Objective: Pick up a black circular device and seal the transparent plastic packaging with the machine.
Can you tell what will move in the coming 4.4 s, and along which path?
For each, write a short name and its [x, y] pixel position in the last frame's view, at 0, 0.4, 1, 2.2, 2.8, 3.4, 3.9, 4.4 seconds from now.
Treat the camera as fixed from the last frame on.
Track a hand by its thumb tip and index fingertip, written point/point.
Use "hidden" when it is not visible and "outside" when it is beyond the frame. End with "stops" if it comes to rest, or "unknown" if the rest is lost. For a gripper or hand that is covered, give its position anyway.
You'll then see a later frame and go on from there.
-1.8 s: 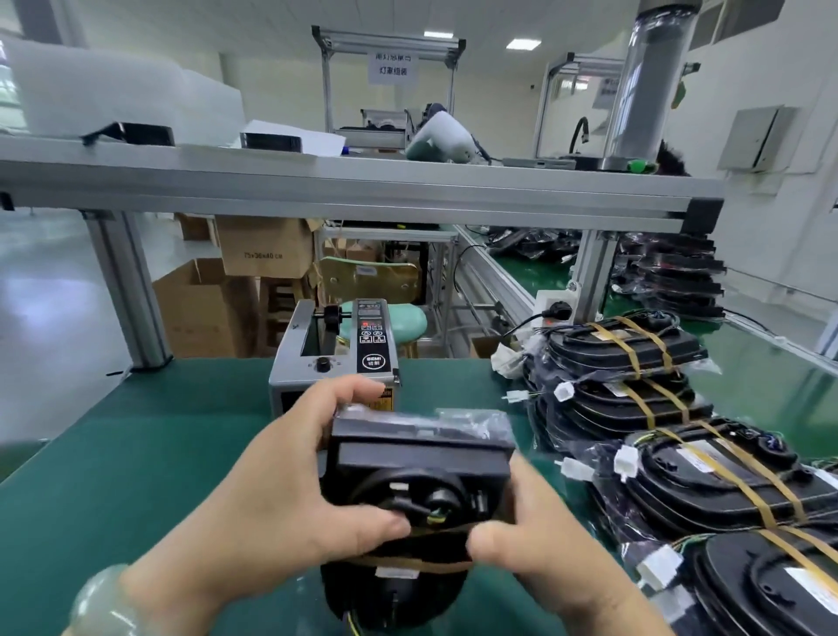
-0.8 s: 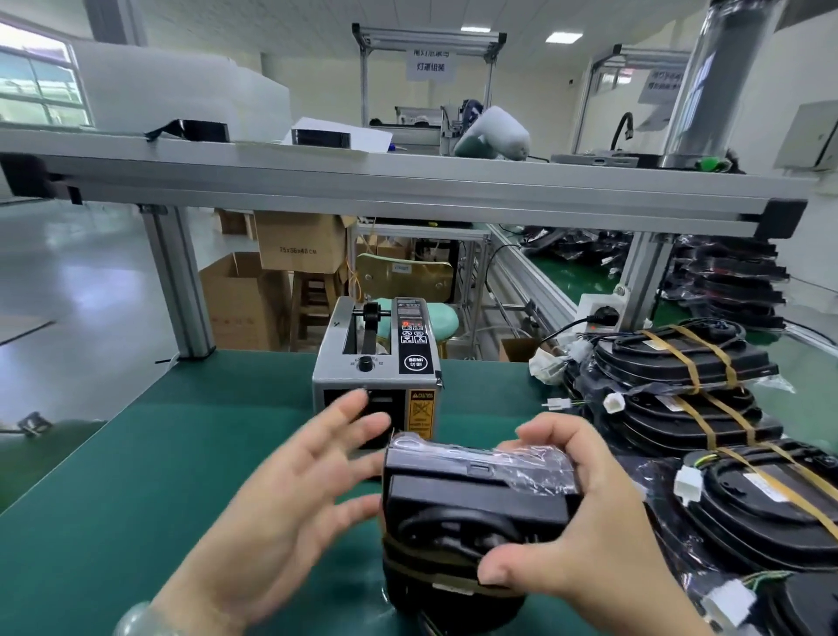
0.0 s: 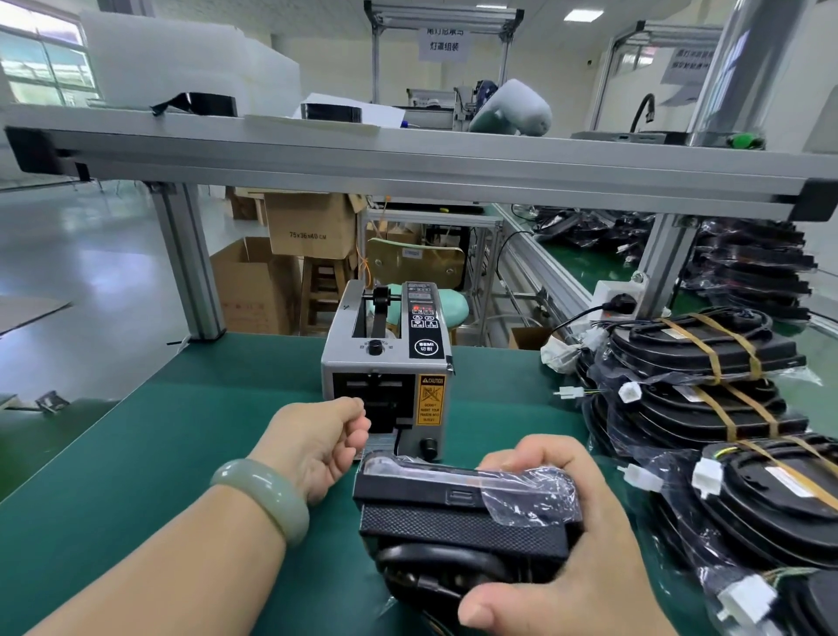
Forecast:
black oval lamp unit with clear film, rubber bands and white connector: [461, 540] [465, 534] [464, 530] [485, 525] [482, 523] [487, 523] stops
left hand: [363, 403]/[367, 416] [371, 399]/[377, 409] [366, 393]/[372, 404] [466, 466]/[425, 492] [462, 454]/[417, 484] [474, 453]/[451, 485] [467, 450]/[451, 485] [473, 460]/[468, 485]
right hand: [454, 619]/[492, 466] [459, 620]/[497, 472] [457, 621]/[498, 475] [533, 465]/[508, 446] [531, 462]/[486, 438] [540, 463]/[492, 438] stops

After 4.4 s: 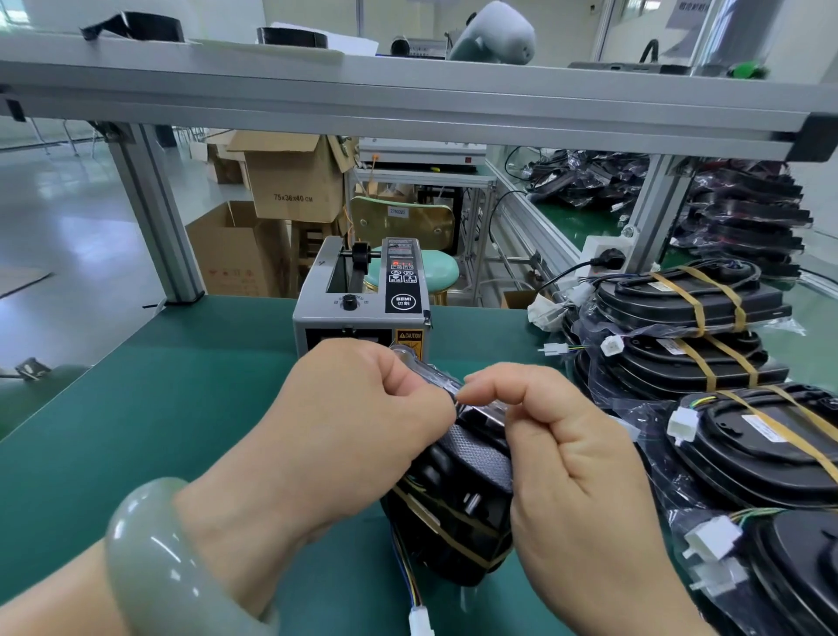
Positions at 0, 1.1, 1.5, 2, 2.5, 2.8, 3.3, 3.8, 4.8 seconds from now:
black oval lamp unit with clear film, rubber bands and white connector: [456, 472] [453, 465] [439, 475] [418, 443] [438, 490] [440, 483] [421, 478] [418, 484] [417, 466]
left hand: [437, 407]/[431, 432] [475, 358]/[450, 352] [487, 415]/[512, 352] [389, 394]/[390, 383] [383, 404]/[384, 425] [402, 394]/[410, 398] [375, 378]/[385, 411] [343, 349]/[341, 362] [343, 393]/[330, 403]
right hand: [507, 414]/[451, 388] [518, 405]/[480, 405] [502, 385]/[499, 348] [424, 508]/[426, 421] [447, 518]/[443, 454] [447, 515]/[434, 436] [426, 516]/[366, 387] [421, 521]/[365, 408] [386, 479]/[371, 388]

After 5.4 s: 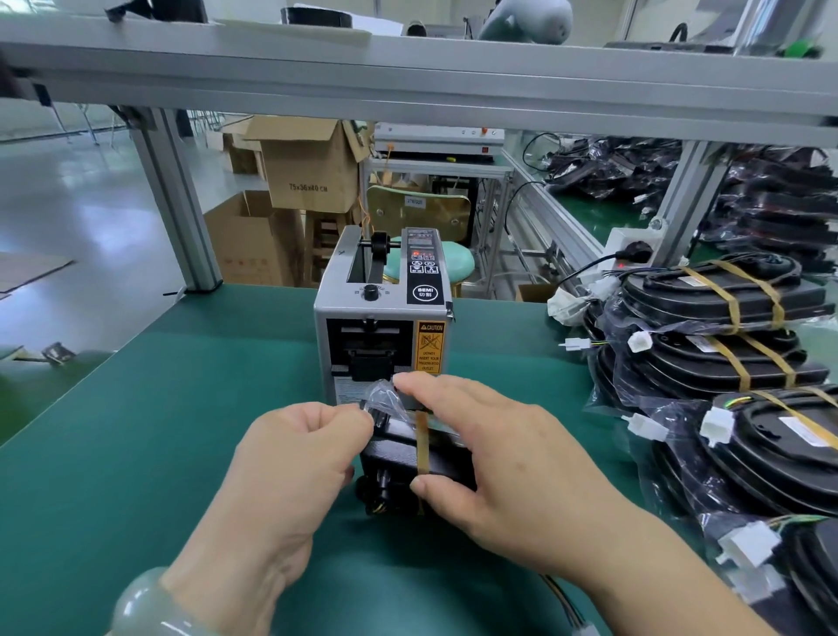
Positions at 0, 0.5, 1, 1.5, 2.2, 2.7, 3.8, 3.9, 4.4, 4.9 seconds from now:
black oval lamp unit with clear film, rubber bands and white connector: [432, 466] [428, 460] [427, 463] [425, 464] [428, 461] [428, 462] [464, 461] [471, 463] [469, 467] [464, 468]
left hand: [372, 424]/[355, 436] [376, 425]/[358, 431] [377, 420]/[368, 441] [378, 417]/[374, 433] [366, 382]/[384, 396] [348, 372]/[383, 399] [371, 359]/[391, 390] [354, 346]/[368, 374] [369, 341]/[371, 354] [354, 333]/[352, 345]
right hand: [406, 486]/[388, 367] [411, 483]/[393, 395] [414, 481]/[392, 399] [413, 478]/[379, 405] [410, 477]/[385, 407] [404, 482]/[424, 399] [503, 518]/[506, 436] [498, 523]/[509, 437] [497, 527]/[510, 449] [490, 526]/[509, 437]

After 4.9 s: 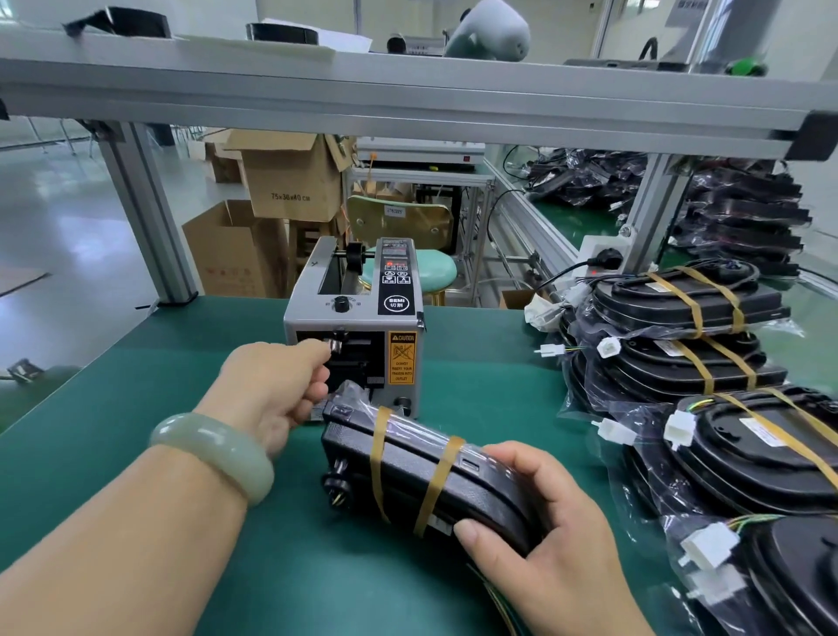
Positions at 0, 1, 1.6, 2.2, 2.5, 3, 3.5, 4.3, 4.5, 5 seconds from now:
black oval lamp unit with clear film, rubber bands and white connector: [429, 480] [430, 489] [429, 493] [428, 489] [429, 489] [431, 488] [446, 450] [398, 468] [402, 470] [429, 474]
left hand: [325, 345]/[323, 357] [409, 453]/[408, 481] [425, 466]/[448, 467] [449, 433]/[415, 414] [440, 418]/[444, 441] [465, 458]/[474, 423] [461, 499]/[479, 367] [333, 399]/[346, 369] [321, 356]/[320, 366] [335, 351]/[338, 363]
right hand: [455, 538]/[473, 447] [417, 531]/[444, 440] [416, 518]/[429, 457] [417, 534]/[469, 446] [424, 525]/[475, 445] [427, 529]/[484, 440] [435, 486]/[487, 361] [395, 488]/[408, 396] [400, 494]/[412, 408] [422, 493]/[449, 402]

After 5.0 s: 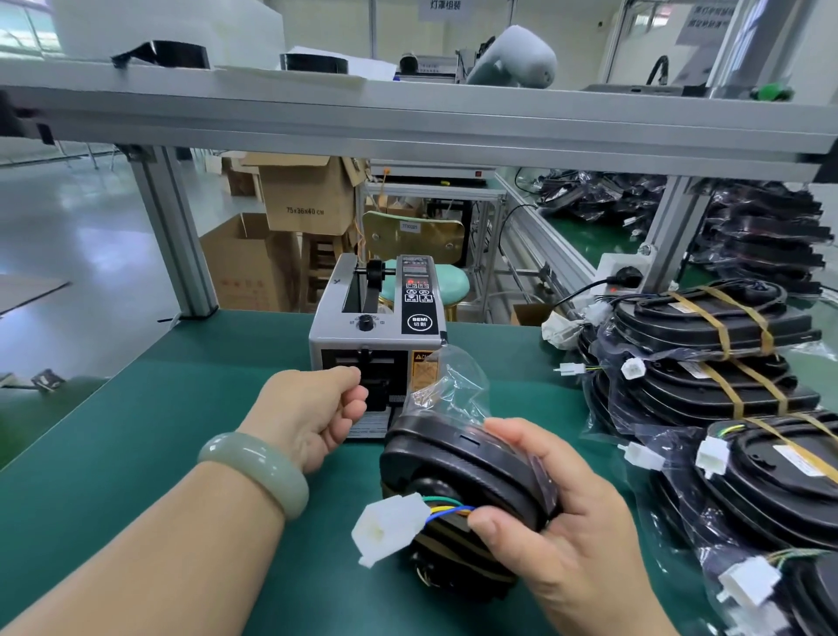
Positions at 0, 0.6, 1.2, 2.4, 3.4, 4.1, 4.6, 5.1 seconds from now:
left hand: [358, 369]/[361, 382] [360, 367]/[360, 378] [416, 384]/[415, 389] [445, 398]/[440, 416] [462, 410]/[454, 414] [451, 414]/[419, 430] [459, 404]/[434, 430] [465, 400]/[424, 431]
right hand: [456, 521]/[482, 428] [463, 521]/[481, 427] [464, 492]/[477, 411] [434, 487]/[455, 417] [434, 487]/[455, 417] [434, 488]/[460, 412] [432, 488]/[468, 426] [436, 486]/[464, 431]

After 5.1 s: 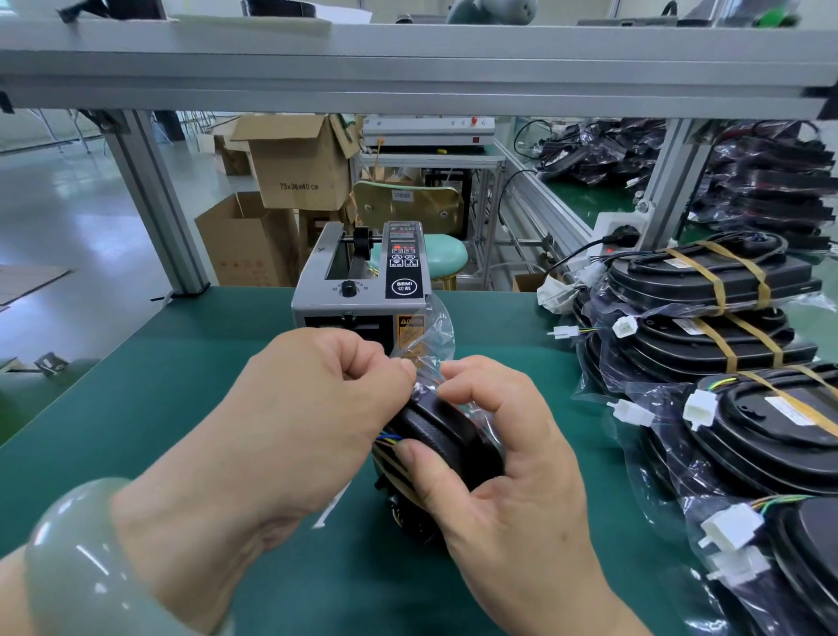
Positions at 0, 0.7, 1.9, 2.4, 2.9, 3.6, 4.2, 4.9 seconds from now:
black oval lamp unit with clear film, rubber bands and white connector: [435, 463] [432, 461] [430, 457] [435, 453] [409, 426] [441, 462] [439, 462] [432, 460]
left hand: [437, 355]/[400, 390] [433, 358]/[424, 378] [426, 369]/[413, 362] [433, 446]/[449, 368] [362, 421]/[387, 337] [388, 389]/[379, 408] [345, 334]/[345, 347] [328, 371]/[346, 387]
right hand: [408, 441]/[436, 386] [407, 439]/[438, 385] [399, 453]/[455, 385] [395, 451]/[460, 381] [410, 517]/[459, 330] [422, 504]/[382, 390] [421, 507]/[401, 400] [400, 505]/[407, 404]

